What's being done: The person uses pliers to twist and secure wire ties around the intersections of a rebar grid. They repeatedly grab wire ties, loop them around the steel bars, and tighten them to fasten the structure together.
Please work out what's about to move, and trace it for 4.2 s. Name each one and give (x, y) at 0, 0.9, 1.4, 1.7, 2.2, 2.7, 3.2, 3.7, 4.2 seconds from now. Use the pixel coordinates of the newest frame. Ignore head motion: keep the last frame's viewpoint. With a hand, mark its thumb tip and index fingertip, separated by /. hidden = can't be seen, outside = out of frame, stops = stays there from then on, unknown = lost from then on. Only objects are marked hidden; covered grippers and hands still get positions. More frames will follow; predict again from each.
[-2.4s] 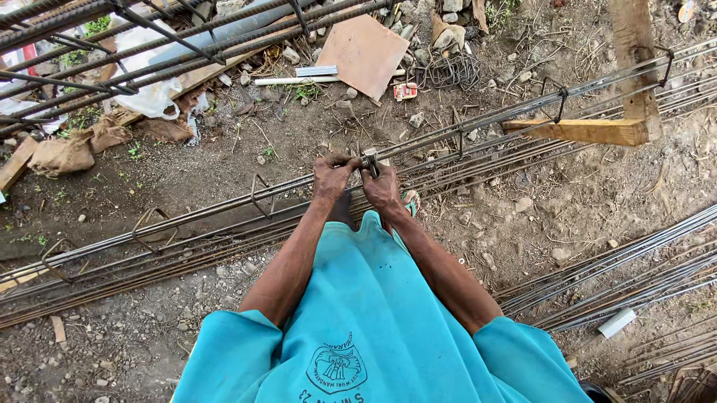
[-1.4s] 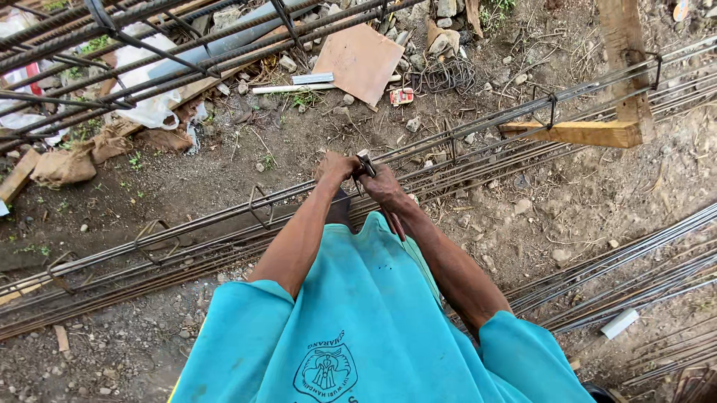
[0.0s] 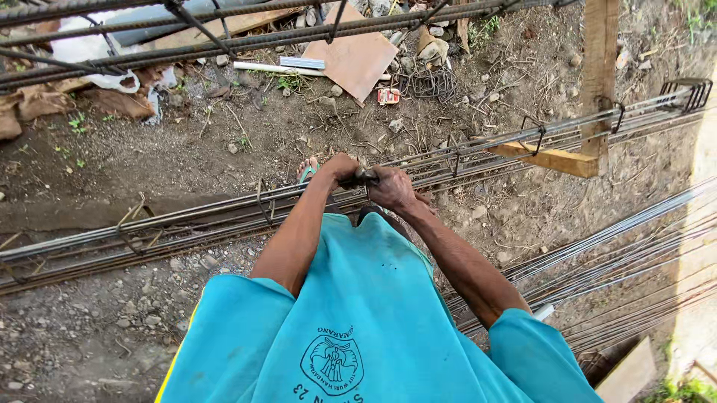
red-handled pliers: (375, 182) (370, 155) (386, 185) (415, 176) (409, 154) (393, 137) (414, 166) (407, 164) (405, 159)
left hand: (363, 173)/(362, 176) (364, 183)/(359, 188) (360, 174)/(361, 168) (361, 166)/(361, 170) (357, 160)/(359, 160) (355, 153)/(352, 161) (388, 184)/(389, 161) (398, 174)/(396, 152) (400, 156)/(398, 145)
right hand: (371, 185)/(373, 182) (366, 166)/(365, 161) (366, 165)/(366, 166) (388, 154)/(391, 156) (427, 161)/(411, 159) (403, 155)/(393, 151) (395, 174)/(412, 176) (422, 168)/(421, 154) (415, 187)/(399, 144)

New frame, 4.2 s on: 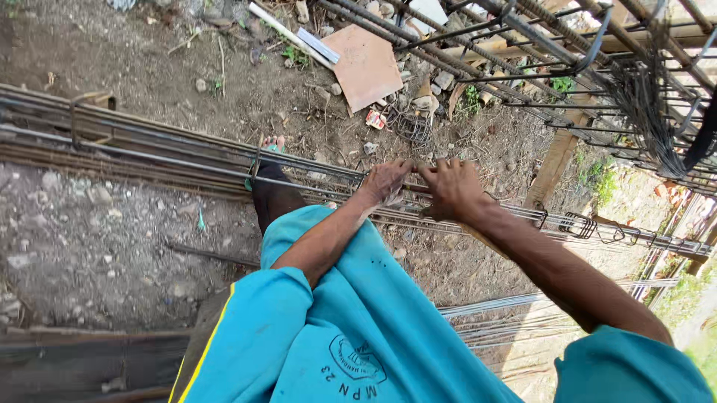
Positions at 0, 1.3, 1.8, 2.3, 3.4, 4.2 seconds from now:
red-handled pliers: (416, 186) (400, 279) (396, 320) (440, 310) (305, 264) (316, 220)
left hand: (403, 181)/(409, 171) (397, 266)/(395, 260) (400, 316)/(398, 310) (339, 283)/(334, 277) (280, 246)/(265, 259) (246, 147)/(246, 146)
right hand: (424, 214)/(424, 171) (402, 295)/(400, 278) (387, 307)/(382, 303) (428, 309)/(428, 306) (307, 274)/(299, 263) (306, 215)/(304, 210)

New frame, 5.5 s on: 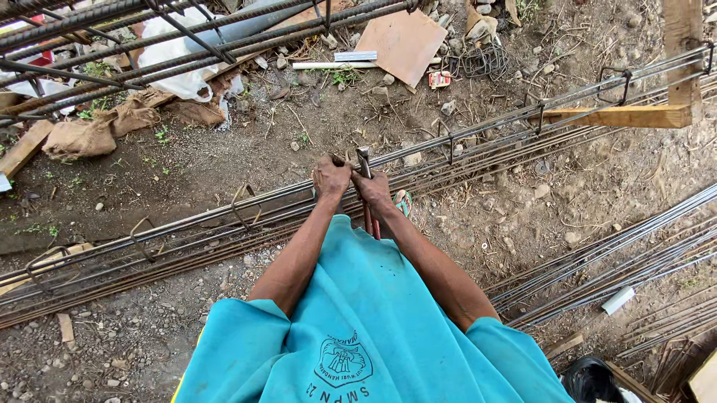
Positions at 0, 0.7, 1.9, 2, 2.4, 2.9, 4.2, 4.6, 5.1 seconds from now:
red-handled pliers: (367, 188) (366, 187) (368, 165) (369, 165) (368, 163) (377, 181) (349, 172) (343, 146) (375, 185)
left hand: (350, 163)/(347, 164) (346, 166)/(347, 166) (353, 161)/(345, 163) (358, 164)/(344, 163) (354, 166)/(351, 174) (357, 167)/(353, 169) (351, 179)/(350, 174) (344, 177)/(343, 177) (338, 173)/(338, 166)
right hand: (353, 174)/(353, 178) (346, 172)/(351, 177) (357, 171)/(358, 175) (358, 170)/(359, 174) (357, 171)/(359, 175) (359, 190)/(359, 174) (343, 178)/(348, 183) (342, 160)/(346, 162) (350, 181)/(353, 184)

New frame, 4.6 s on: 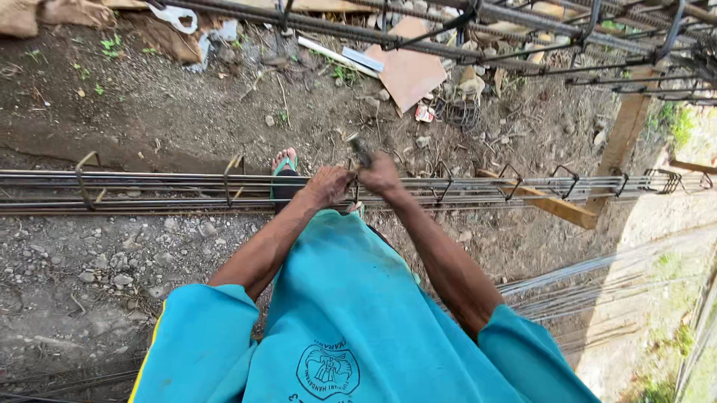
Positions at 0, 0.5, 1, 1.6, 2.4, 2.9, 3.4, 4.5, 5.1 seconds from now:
red-handled pliers: (364, 157) (389, 208) (395, 213) (396, 201) (390, 182) (393, 202) (395, 192) (392, 207) (389, 222)
left hand: (347, 183)/(345, 182) (350, 180)/(352, 173) (350, 175)/(349, 175) (348, 184)/(352, 180) (383, 196)/(380, 166) (394, 193)/(391, 188) (403, 206)/(401, 180) (397, 220)/(394, 215) (387, 230)/(388, 227)
right hand: (359, 169)/(359, 172) (368, 196)/(366, 199) (395, 222)/(383, 198) (402, 202)/(386, 186) (398, 206)/(395, 192) (389, 208)/(381, 223) (410, 208)/(415, 198) (401, 228)/(411, 223) (395, 246)/(398, 242)

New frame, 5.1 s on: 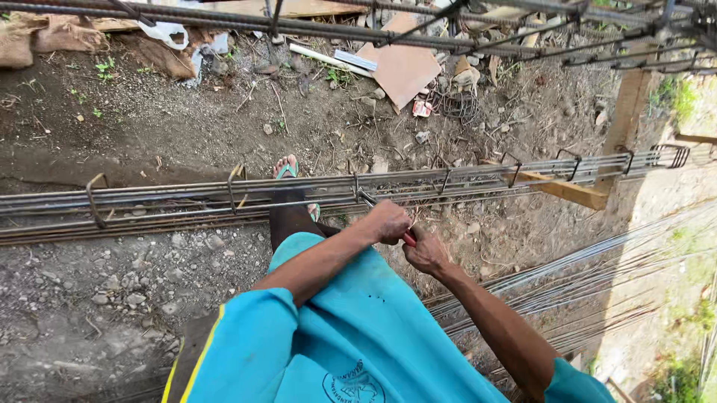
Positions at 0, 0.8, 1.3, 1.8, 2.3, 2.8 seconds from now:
red-handled pliers: (397, 225) (365, 267) (396, 291) (257, 258) (240, 211) (278, 232)
left hand: (396, 233)/(396, 231) (340, 251)/(345, 249) (302, 282)/(312, 275) (207, 218)/(235, 213) (211, 185)/(229, 181) (219, 188)/(220, 178)
right hand: (405, 249)/(407, 245) (372, 289)/(377, 270) (384, 299)/(385, 282) (246, 268)/(238, 258) (218, 220)/(225, 221) (276, 238)/(275, 233)

